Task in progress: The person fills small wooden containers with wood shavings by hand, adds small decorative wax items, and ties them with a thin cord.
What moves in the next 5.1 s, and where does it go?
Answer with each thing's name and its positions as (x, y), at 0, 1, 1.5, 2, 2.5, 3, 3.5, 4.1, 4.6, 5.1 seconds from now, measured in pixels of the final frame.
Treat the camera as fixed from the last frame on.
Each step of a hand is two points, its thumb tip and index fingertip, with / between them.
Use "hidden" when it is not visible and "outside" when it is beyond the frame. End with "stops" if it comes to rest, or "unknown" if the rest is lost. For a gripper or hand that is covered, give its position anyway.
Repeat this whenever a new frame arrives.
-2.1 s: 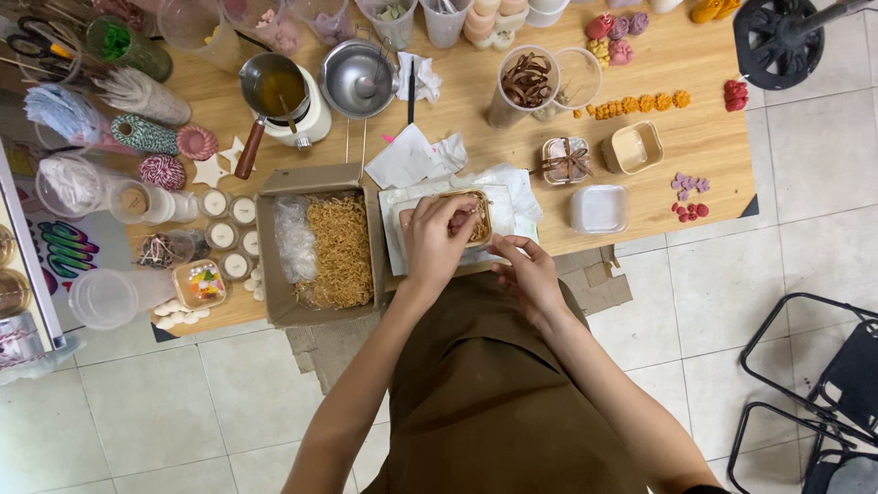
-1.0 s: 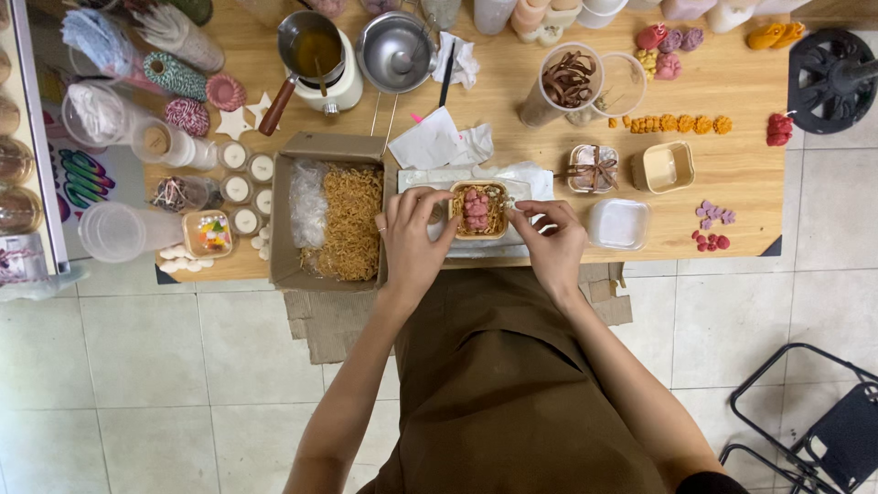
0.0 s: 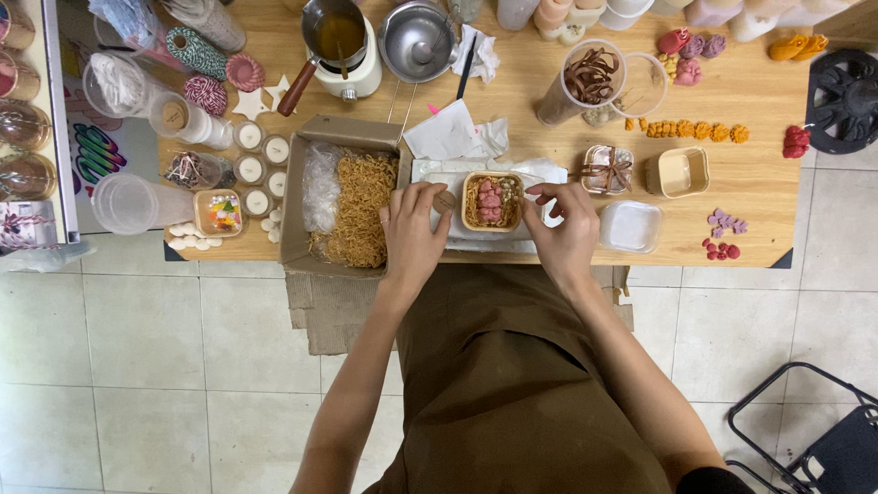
small round brown tag: (444, 202) (444, 202) (444, 202) (444, 202) (444, 202) (444, 202) (444, 202) (446, 209) (498, 211) (514, 197)
left hand: (448, 215)/(441, 187) (513, 186)/(506, 180) (508, 185)/(504, 178) (507, 207)/(507, 176) (503, 203)/(513, 166) (505, 210)/(505, 158) (456, 218)/(452, 183) (454, 216)/(446, 197) (479, 208)/(478, 202) (507, 205)/(503, 208)
right hand: (525, 203)/(535, 194) (523, 204)/(530, 199) (518, 203)/(526, 198) (519, 195)/(535, 196) (523, 198)/(527, 190) (514, 194)/(523, 183) (520, 191)/(544, 181) (533, 188)/(548, 180) (539, 186)/(547, 175) (579, 189)/(587, 178)

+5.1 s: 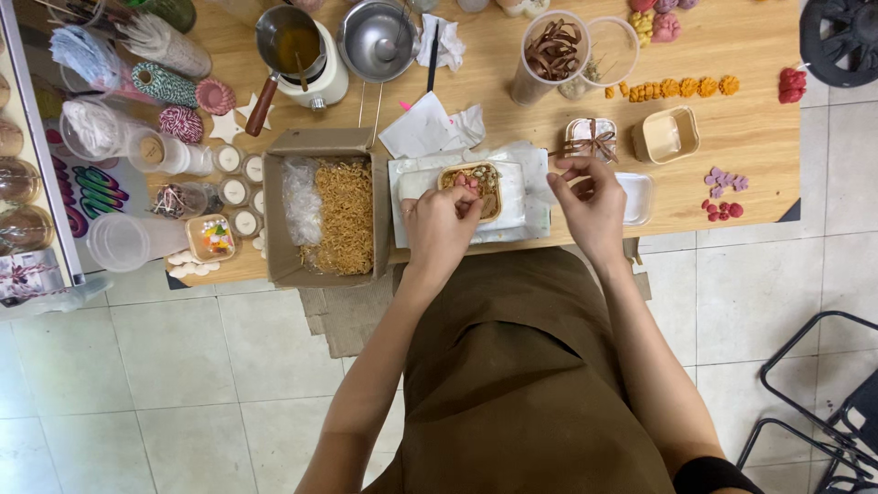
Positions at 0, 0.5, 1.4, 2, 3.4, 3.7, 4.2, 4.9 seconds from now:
clear square plastic lid: (631, 199) (631, 199) (627, 200) (544, 175) (475, 185) (468, 190) stops
left hand: (480, 204)/(476, 207) (488, 208)/(485, 205) (464, 203)/(453, 188) (438, 202)/(434, 189) (444, 198)/(449, 188) (447, 201)/(450, 187) (452, 217)/(445, 194) (457, 218)/(433, 191)
right hand: (553, 179)/(560, 168) (663, 158)/(673, 151) (626, 236)/(633, 160) (532, 198)/(551, 165) (472, 223)/(473, 154) (470, 230)/(463, 161) stops

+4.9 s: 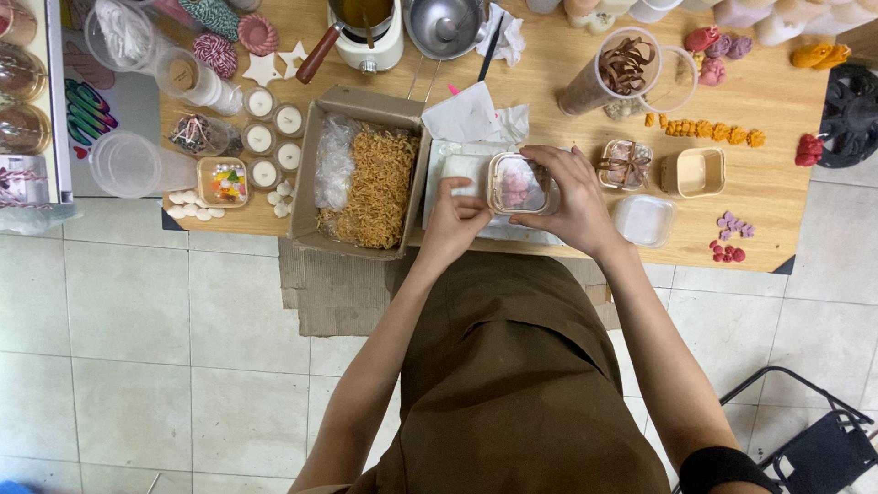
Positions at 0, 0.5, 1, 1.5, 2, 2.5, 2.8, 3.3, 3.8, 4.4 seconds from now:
small tan container with shavings and pink wax figure: (517, 185) (520, 188) (520, 192) (516, 194) (519, 205) stops
clear square plastic lid: (519, 182) (522, 187) (522, 189) (518, 192) (520, 204) stops
thin brown ribbon: hidden hidden hidden hidden hidden hidden hidden (700, 96) outside outside
left hand: (494, 213)/(471, 182) (513, 223)/(522, 151) (510, 227)/(521, 157) (509, 229)/(518, 158) (515, 243)/(519, 162) (467, 199)/(464, 202) (502, 185)/(507, 176) (697, 108)/(702, 41) (859, 89)/(860, 100) (806, 156)/(804, 177)
right hand: (516, 223)/(524, 151) (558, 215)/(555, 190) (545, 219)/(540, 211) (556, 214)/(549, 202) (570, 199)/(569, 192) (609, 185)/(605, 196) (661, 88)/(684, 72) (715, 64)/(712, 57) outside outside

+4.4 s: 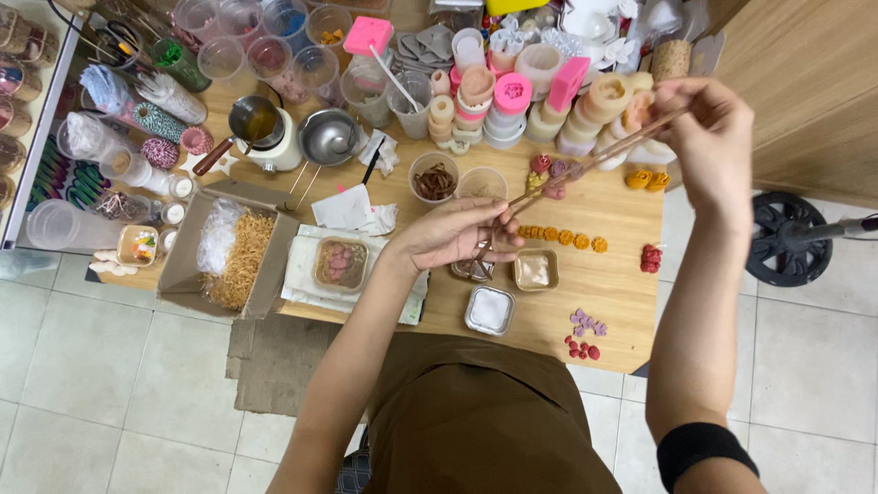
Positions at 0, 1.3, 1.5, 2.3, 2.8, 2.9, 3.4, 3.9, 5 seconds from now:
thin brown ribbon: (583, 166) (599, 194) (588, 194) (606, 196) (605, 200) (605, 200) (641, 176) (669, 203) (669, 208)
left hand: (497, 203)/(502, 220) (494, 216)/(494, 195) (548, 242)/(561, 187) (509, 240)/(520, 255) (496, 244)/(508, 257) (495, 246)/(509, 254) (539, 207)/(554, 212) (571, 262)/(582, 273) (552, 294)/(560, 299)
right hand: (663, 98)/(658, 93) (586, 149)/(594, 144) (564, 163)/(578, 156) (686, 124)/(701, 128) (708, 125)/(720, 135) (702, 128)/(716, 137) (690, 113)/(689, 116) (785, 95)/(808, 128) (757, 120)/(772, 129)

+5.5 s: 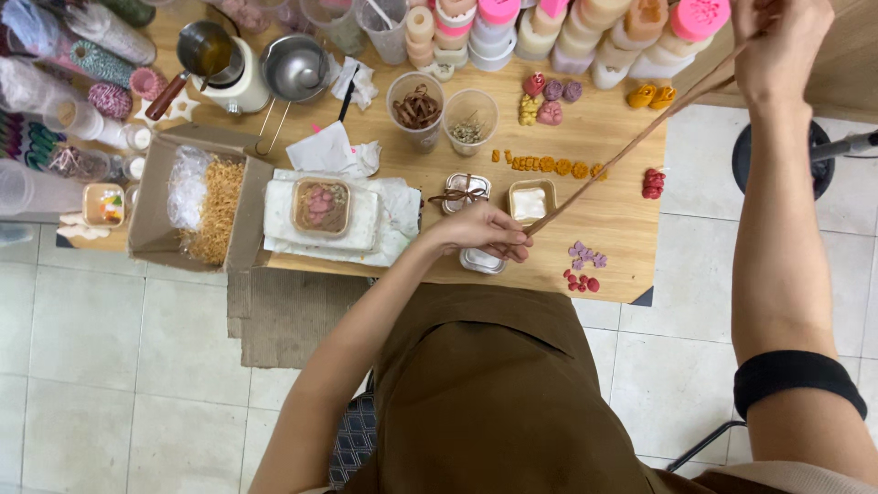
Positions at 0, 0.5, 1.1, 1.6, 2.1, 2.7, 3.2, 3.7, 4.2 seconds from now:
small tan container with shavings and pink wax figure: (321, 207) (321, 207) (321, 207) (321, 207) (321, 207) (321, 207) (336, 204) (339, 207) (312, 203)
clear square plastic lid: (321, 206) (321, 206) (321, 206) (321, 206) (321, 206) (321, 206) (336, 201) (340, 205) (312, 200)
thin brown ribbon: (638, 140) (604, 134) (470, 183) (300, 217) (334, 202) (342, 196) (352, 206) (357, 209) (338, 203)
left hand: (522, 236)/(526, 243) (489, 238)/(495, 244) (397, 289)/(403, 294) (289, 228)/(309, 207) (315, 208)/(319, 211) (322, 193)/(314, 198) (350, 210)/(363, 175) (344, 218)/(352, 187) (320, 211)/(347, 205)
right hand: (744, 8)/(766, 6) outside/(696, 12) (477, 61)/(491, 7) (265, 177)/(251, 138) (350, 213)/(345, 188) (366, 200)/(374, 177) (360, 206)/(372, 183) (362, 209)/(373, 196) (356, 193)/(351, 159)

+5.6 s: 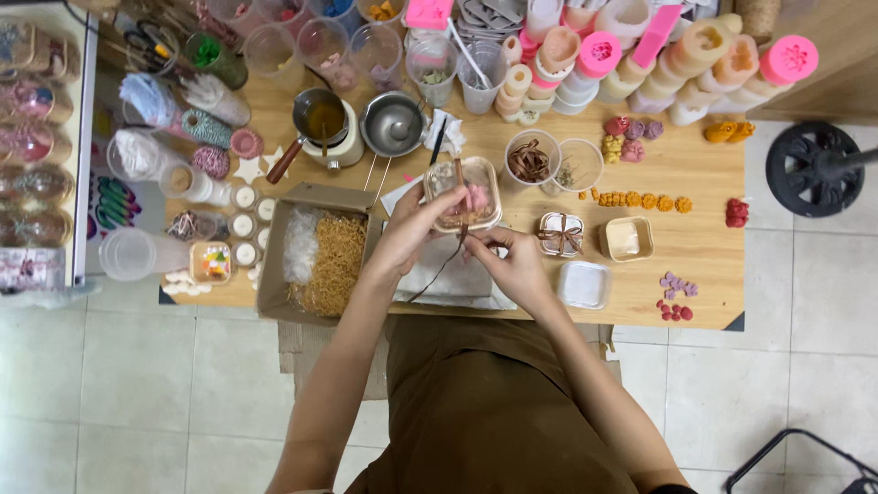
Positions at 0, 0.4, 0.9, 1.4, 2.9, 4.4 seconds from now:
small tan container with shavings and pink wax figure: (462, 195) (450, 187) (428, 243) (426, 280) (438, 266) (437, 251)
clear square plastic lid: (462, 192) (450, 184) (428, 244) (426, 282) (437, 265) (436, 249)
thin brown ribbon: (464, 213) (462, 208) (438, 249) (426, 270) (436, 265) (443, 250)
left hand: (457, 190)/(459, 176) (447, 182)/(434, 165) (420, 246)/(404, 213) (420, 282)/(414, 255) (435, 262)/(420, 237) (432, 248)/(403, 218)
right hand: (470, 244)/(467, 240) (487, 259)/(480, 260) (461, 291)/(449, 262) (460, 276)/(442, 254) (467, 250)/(464, 255) (488, 240)/(496, 239)

